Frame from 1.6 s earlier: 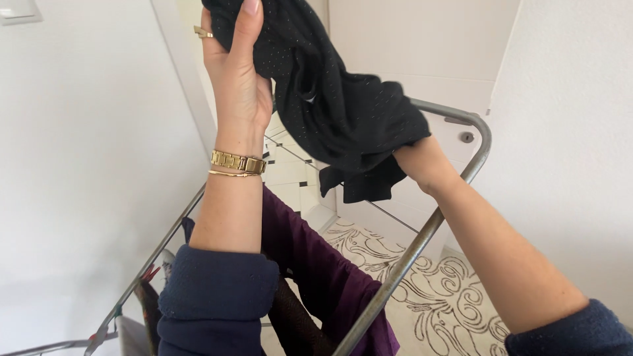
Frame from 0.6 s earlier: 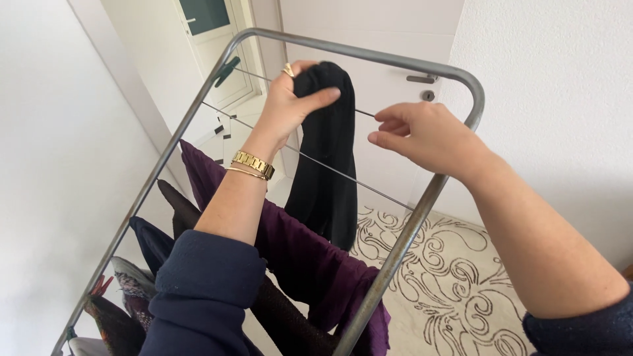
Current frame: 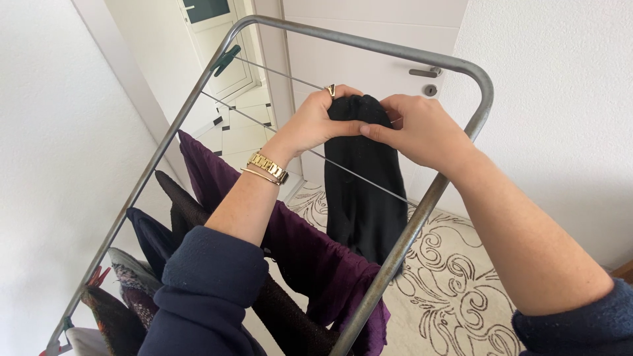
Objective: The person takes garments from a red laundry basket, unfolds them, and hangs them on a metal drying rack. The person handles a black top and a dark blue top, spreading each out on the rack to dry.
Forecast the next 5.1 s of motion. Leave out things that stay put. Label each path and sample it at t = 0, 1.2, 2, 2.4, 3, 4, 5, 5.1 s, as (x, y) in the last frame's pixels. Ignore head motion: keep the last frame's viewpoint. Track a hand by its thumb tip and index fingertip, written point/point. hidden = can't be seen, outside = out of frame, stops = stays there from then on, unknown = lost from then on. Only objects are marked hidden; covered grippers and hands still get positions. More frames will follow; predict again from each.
black top: (364, 183) (359, 181) (332, 173) (331, 148) (312, 122) (252, 175) (289, 193) (289, 193)
left hand: (371, 130)/(368, 101) (317, 104)/(321, 70) (212, 53)/(211, 44) (201, 43)/(196, 36) outside (46, 106)/(47, 90) (155, 140)/(140, 149) (156, 134)/(144, 141)
right hand: (361, 131)/(377, 112) (395, 112)/(391, 104) (438, 91)/(440, 88) (455, 73)/(459, 67) (465, 14)/(473, 13) (282, 273)/(277, 242) (307, 274)/(288, 257) (314, 263)/(290, 258)

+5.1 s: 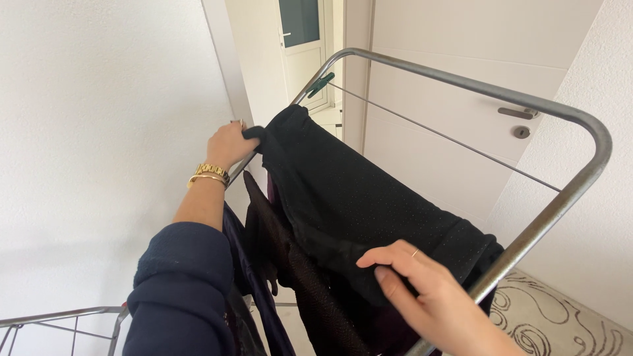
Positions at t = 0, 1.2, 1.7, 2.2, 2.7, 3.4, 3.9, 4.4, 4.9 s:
black top: (361, 208) (377, 209) (383, 205) (393, 215) (373, 193) (379, 198) (370, 188) (379, 196) (381, 196)
left hand: (257, 138)/(246, 143) (307, 169)/(312, 148) (328, 179)/(337, 178) (398, 225)/(407, 229) (467, 236)/(481, 210) (490, 221)/(500, 192) (437, 243)/(450, 210) (442, 272)/(461, 190) (455, 262)/(459, 207)
right hand: (380, 273)/(359, 263) (458, 237)/(453, 224) (548, 269)/(544, 261) (468, 286)/(469, 263) (511, 227)/(510, 218) (477, 226)/(481, 208) (481, 256)/(481, 248) (501, 208)/(496, 203) (468, 223)/(460, 210)

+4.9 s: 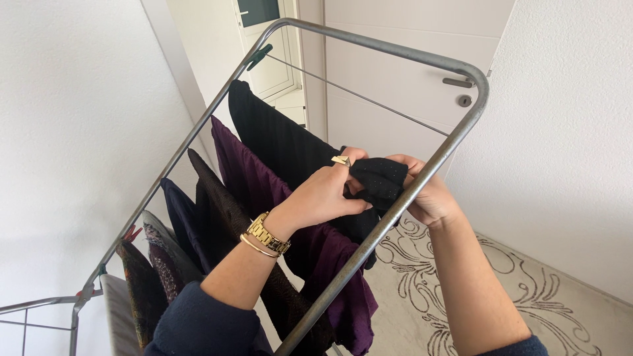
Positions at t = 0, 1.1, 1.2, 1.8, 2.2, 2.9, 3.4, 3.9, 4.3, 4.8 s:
black top: (307, 156) (304, 158) (303, 157) (307, 163) (323, 181) (326, 178) (331, 182) (337, 193) (341, 196) (327, 189)
left hand: (368, 208)/(372, 159) (336, 225)/(341, 204) (335, 229)/(343, 205) (367, 209)/(357, 232) (330, 167)/(341, 155) (308, 168)/(333, 140) (307, 167)/(333, 141) (322, 179)/(349, 154) (328, 180)/(352, 159) (321, 176)/(346, 157)
right hand: (387, 176)/(383, 166) (383, 156)/(373, 145) (384, 147)/(371, 142) (399, 150)/(387, 150) (377, 193)/(374, 168) (369, 156)/(364, 151) (403, 164)/(396, 161) (421, 179)/(413, 174) (419, 197)/(412, 195) (458, 171)/(456, 173)

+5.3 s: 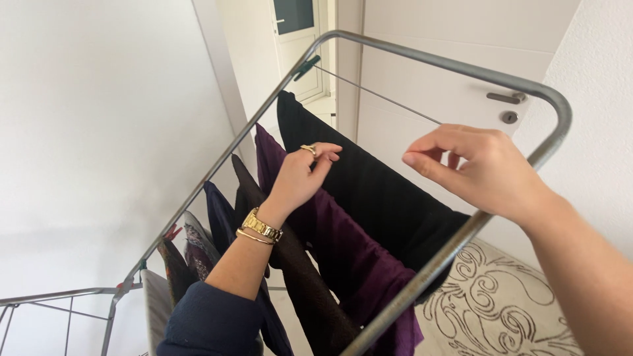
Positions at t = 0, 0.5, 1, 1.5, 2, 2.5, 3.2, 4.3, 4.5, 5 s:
black top: (371, 198) (368, 190) (353, 178) (350, 177) (344, 174) (334, 170) (319, 161) (355, 177) (355, 177) (349, 176)
left hand: (328, 157)/(341, 150) (272, 105)/(277, 95) (279, 100)/(278, 103) (268, 98)/(268, 98) (267, 96)/(284, 111) (265, 112)/(271, 108) (248, 133)/(245, 124) (279, 113)/(268, 99) (288, 115)/(286, 106) (282, 93)/(285, 96)
right hand: (409, 163)/(407, 160) (332, 112)/(318, 103) (315, 130)/(305, 120) (315, 129)/(314, 126) (313, 125)/(316, 126) (313, 108)/(300, 92) (293, 108)/(283, 89) (340, 121)/(324, 102) (364, 141)/(348, 131) (402, 194)/(390, 174)

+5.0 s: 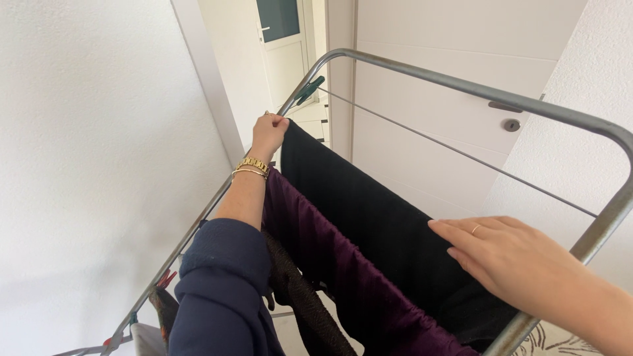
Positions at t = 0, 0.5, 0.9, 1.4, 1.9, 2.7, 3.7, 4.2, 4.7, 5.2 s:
left hand: (286, 120)/(288, 123) (281, 123)/(284, 128) (337, 150)/(339, 144) (333, 148)/(331, 145) (319, 165)/(340, 176) outside unknown
right hand: (455, 255)/(434, 228) (465, 239)/(456, 193) (457, 256)/(450, 228) (479, 273)/(468, 243) (489, 237)/(483, 219) outside outside unknown

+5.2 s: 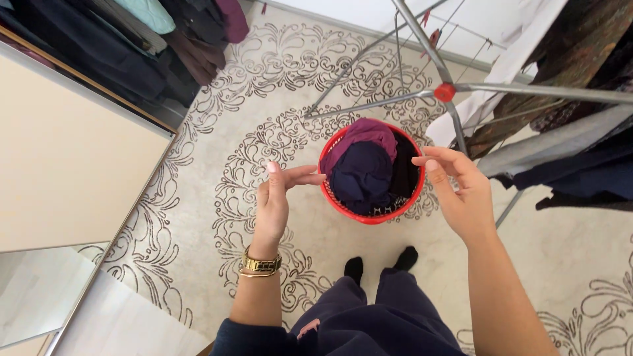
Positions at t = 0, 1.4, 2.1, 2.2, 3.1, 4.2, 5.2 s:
dark blue top: (362, 176) (362, 176) (361, 176) (360, 174) (359, 168) (397, 173) (453, 329)
left hand: (270, 164)/(317, 168) (346, 207)/(352, 206) (327, 211)/(333, 209) (324, 211)/(330, 209) (318, 202)/(327, 201) (382, 189)/(378, 186) (507, 189)/(505, 193)
right hand: (429, 166)/(423, 152) (395, 178)/(395, 171) (376, 181)/(386, 180) (375, 179)/(384, 180) (376, 161)/(378, 167) (409, 121)/(413, 129) (492, 295)/(522, 239)

